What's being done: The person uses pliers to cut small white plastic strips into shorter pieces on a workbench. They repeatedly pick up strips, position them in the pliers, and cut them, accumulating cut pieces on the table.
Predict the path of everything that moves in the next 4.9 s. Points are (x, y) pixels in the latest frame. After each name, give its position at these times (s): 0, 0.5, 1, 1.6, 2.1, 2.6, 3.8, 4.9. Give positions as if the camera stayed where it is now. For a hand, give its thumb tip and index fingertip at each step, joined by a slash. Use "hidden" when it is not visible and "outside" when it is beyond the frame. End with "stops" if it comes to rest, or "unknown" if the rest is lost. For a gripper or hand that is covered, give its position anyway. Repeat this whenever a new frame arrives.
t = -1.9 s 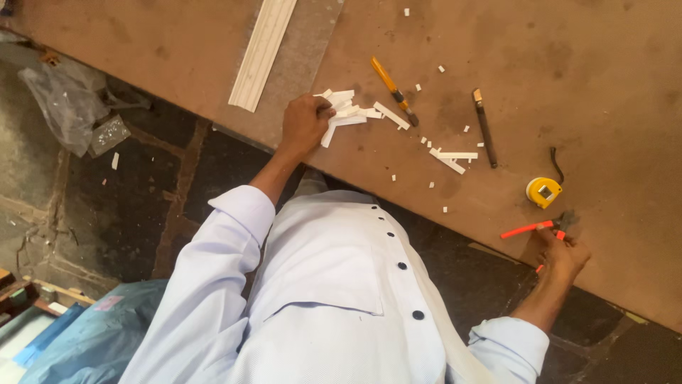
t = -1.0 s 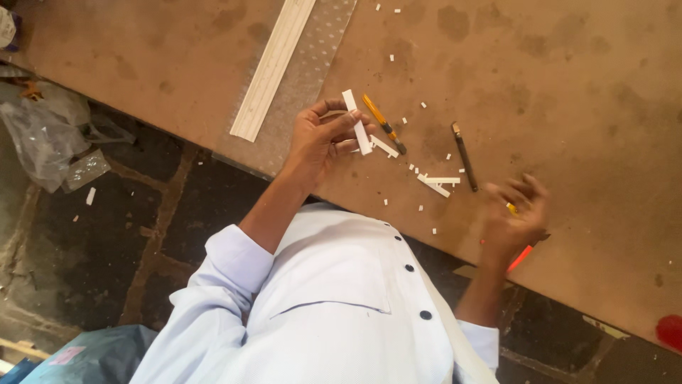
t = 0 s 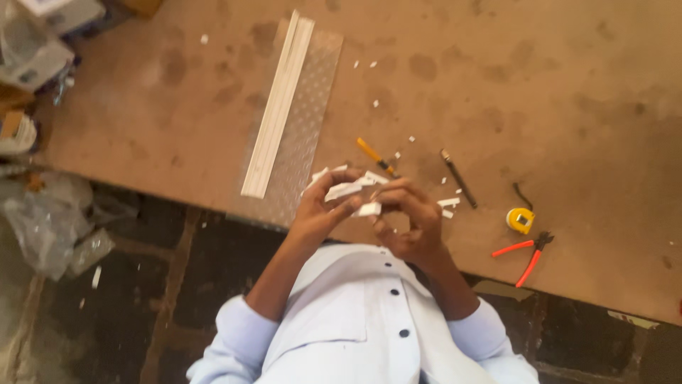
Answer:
red-handled pliers: (532, 250) (532, 250) (532, 250) (533, 260) (530, 252) (443, 253) (406, 241) (426, 232)
short white plastic strip: (364, 210) (388, 208) (384, 184) (376, 167) (380, 166) (363, 171) (387, 217) (401, 229)
left hand: (359, 198)/(357, 174) (388, 210)/(398, 204) (388, 185)/(387, 192) (388, 167)/(388, 171) (389, 163)/(390, 174) (370, 166)/(374, 179) (387, 227)/(395, 206) (398, 244)/(405, 217)
right hand: (375, 211)/(376, 200) (389, 214)/(391, 202) (524, 211)/(558, 208) (517, 234)/(533, 249) (535, 214)/(524, 219) (478, 243)/(471, 232) (403, 261)/(395, 257) (406, 255)/(393, 235)

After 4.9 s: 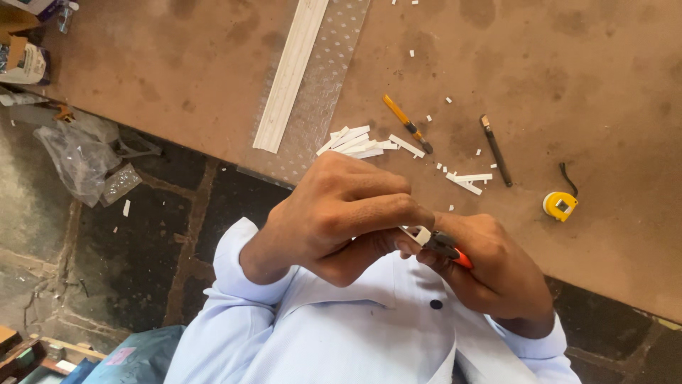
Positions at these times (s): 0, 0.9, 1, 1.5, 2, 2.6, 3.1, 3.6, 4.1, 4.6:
red-handled pliers: (447, 249) (439, 253) (438, 255) (428, 263) (421, 260) (424, 261) (427, 252) (431, 245) (428, 236) (424, 250)
short white plastic strip: (417, 234) (414, 237) (414, 240) (409, 243) (394, 238) (403, 240) (406, 224) (410, 218) (404, 209) (397, 225)
left hand: (410, 250)/(423, 221) (412, 256)/(404, 226) (408, 253)/(407, 225) (407, 256)/(398, 232) (388, 246)/(386, 224) (385, 246)/(379, 232) (400, 238)/(390, 221) (404, 228)/(396, 214) (386, 220)/(382, 209) (390, 238)/(367, 229)
right hand: (419, 252)/(407, 228) (414, 264)/(402, 248) (401, 277)/(401, 253) (393, 280)/(420, 281) (383, 295)/(406, 281) (378, 288)/(392, 274) (384, 279)/(397, 260) (394, 252)/(412, 235) (401, 235)/(414, 227) (395, 250)/(418, 258)

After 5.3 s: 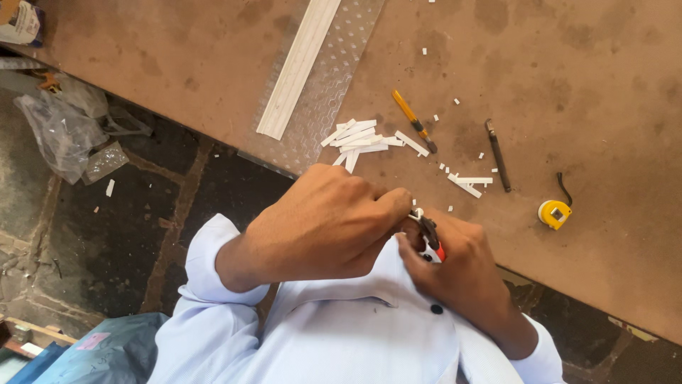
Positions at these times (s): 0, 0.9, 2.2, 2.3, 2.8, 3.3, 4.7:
red-handled pliers: (430, 236) (434, 229) (516, 227) (522, 230) (516, 220) (519, 200) (512, 202)
short white plastic strip: (415, 214) (418, 206) (374, 117) (384, 119) (399, 123) hidden hidden
bunch of white plastic strips: (355, 139) (355, 139) (355, 139) (355, 139) (355, 139) (379, 128) (333, 140)
left hand: (378, 223)/(374, 215) (394, 228)/(380, 229) (386, 120)/(381, 114) (394, 116)/(390, 99) (418, 122)/(405, 98) (391, 126)/(384, 105) (329, 142)/(324, 145)
right hand: (400, 238)/(417, 236) (416, 221)/(432, 225) (486, 221)/(495, 226) (491, 225)/(500, 228) (489, 211)/(516, 213) (502, 198)/(537, 195) (427, 177)/(438, 162)

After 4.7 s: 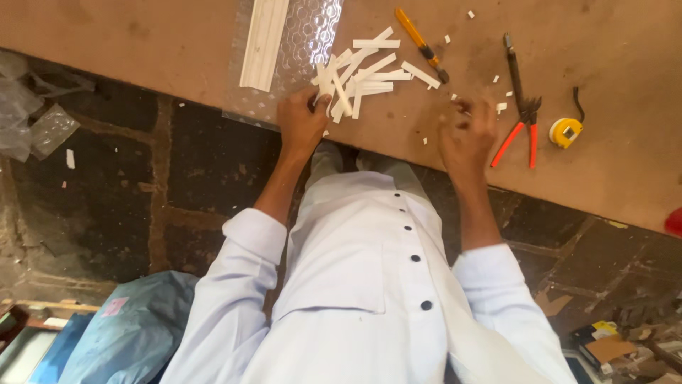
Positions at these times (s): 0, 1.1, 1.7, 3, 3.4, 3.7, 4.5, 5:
short white plastic strip: hidden hidden (448, 91) (615, 212) (610, 148) (592, 136) stops
short white plastic strip: hidden hidden hidden (602, 207) (604, 141) (578, 135) stops
bunch of white plastic strips: (330, 83) (313, 92) (302, 78) (424, 79) (399, 79) stops
left hand: (331, 90)/(324, 93) (320, 89)/(323, 90) (311, 81)/(304, 84) (471, 77)/(455, 47) (433, 124)/(415, 102) (355, 140)/(338, 121) (586, 173)/(621, 149) (604, 155)/(642, 124)
right hand: (445, 117)/(458, 98) (375, 90)/(378, 72) (456, 100)/(463, 90) (621, 223)/(625, 222) (620, 160)/(622, 158) (594, 156)/(611, 154) (583, 153)/(634, 121) (589, 158)/(639, 128)

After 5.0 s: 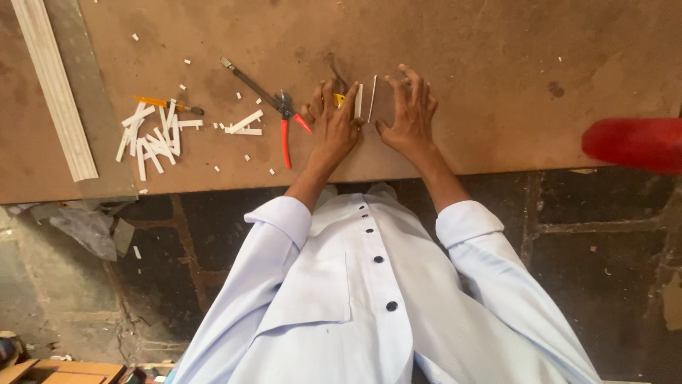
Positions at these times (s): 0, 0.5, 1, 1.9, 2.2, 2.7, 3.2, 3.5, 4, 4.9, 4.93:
red-handled pliers: (289, 115) (289, 115) (289, 115) (289, 115) (289, 115) (289, 115) (289, 115) (289, 115) (304, 145) (278, 173) (274, 173)
yellow tape measure: (339, 100) (339, 100) (339, 100) hidden hidden (317, 113) stops
short white plastic strip: (372, 98) (378, 92) (382, 88) (382, 98) stops
short white plastic strip: (359, 100) (357, 102) (354, 107) (354, 92) (356, 97) (226, 122) (196, 164) (191, 166) (170, 176) (174, 138) (172, 139)
left hand: (364, 116)/(360, 72) (359, 120)/(364, 76) (347, 128)/(341, 84) (343, 100)/(339, 99) (349, 97)/(340, 99) (200, 115)/(206, 114) (172, 176)/(183, 172) (158, 176)/(179, 177) (132, 185)/(152, 195) (122, 153)/(150, 165) (119, 154)/(147, 164)
right hand: (373, 122)/(383, 74) (369, 102)/(371, 74) (373, 97)/(378, 76) (417, 102)/(435, 76) (415, 107)/(432, 83) (310, 137)/(316, 116) (283, 150)/(289, 106) (277, 163)/(293, 118) (292, 146)/(304, 132) (264, 176)/(270, 186) (257, 177)/(267, 186)

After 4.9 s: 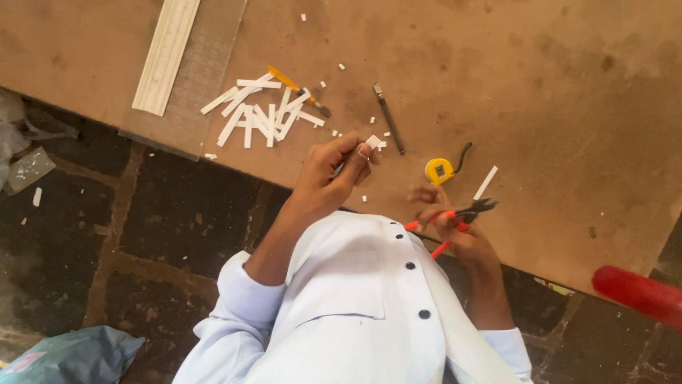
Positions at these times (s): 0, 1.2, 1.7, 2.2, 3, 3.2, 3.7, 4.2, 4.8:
red-handled pliers: (454, 219) (456, 228) (451, 240) (451, 241) (453, 246) (455, 247) (449, 249) (447, 253) (444, 253)
short white plastic strip: (370, 144) (435, 215) (436, 224) (440, 227) (446, 232) (447, 234) (440, 235) (434, 238) (428, 240)
left hand: (368, 145)/(372, 164) (412, 230)/(413, 222) (416, 237)/(417, 231) (418, 239)/(424, 230) (422, 241)/(432, 237) (423, 242)/(435, 238) (411, 247)/(425, 243) (413, 252)/(418, 250) (398, 252)/(413, 252)
right hand: (445, 217)/(423, 224) (445, 226)/(462, 213) (441, 237)/(458, 223) (444, 235)/(460, 221) (440, 225)/(467, 221) (443, 228)/(468, 225) (446, 238)/(466, 238) (445, 253)/(457, 236) (443, 253)/(465, 243)

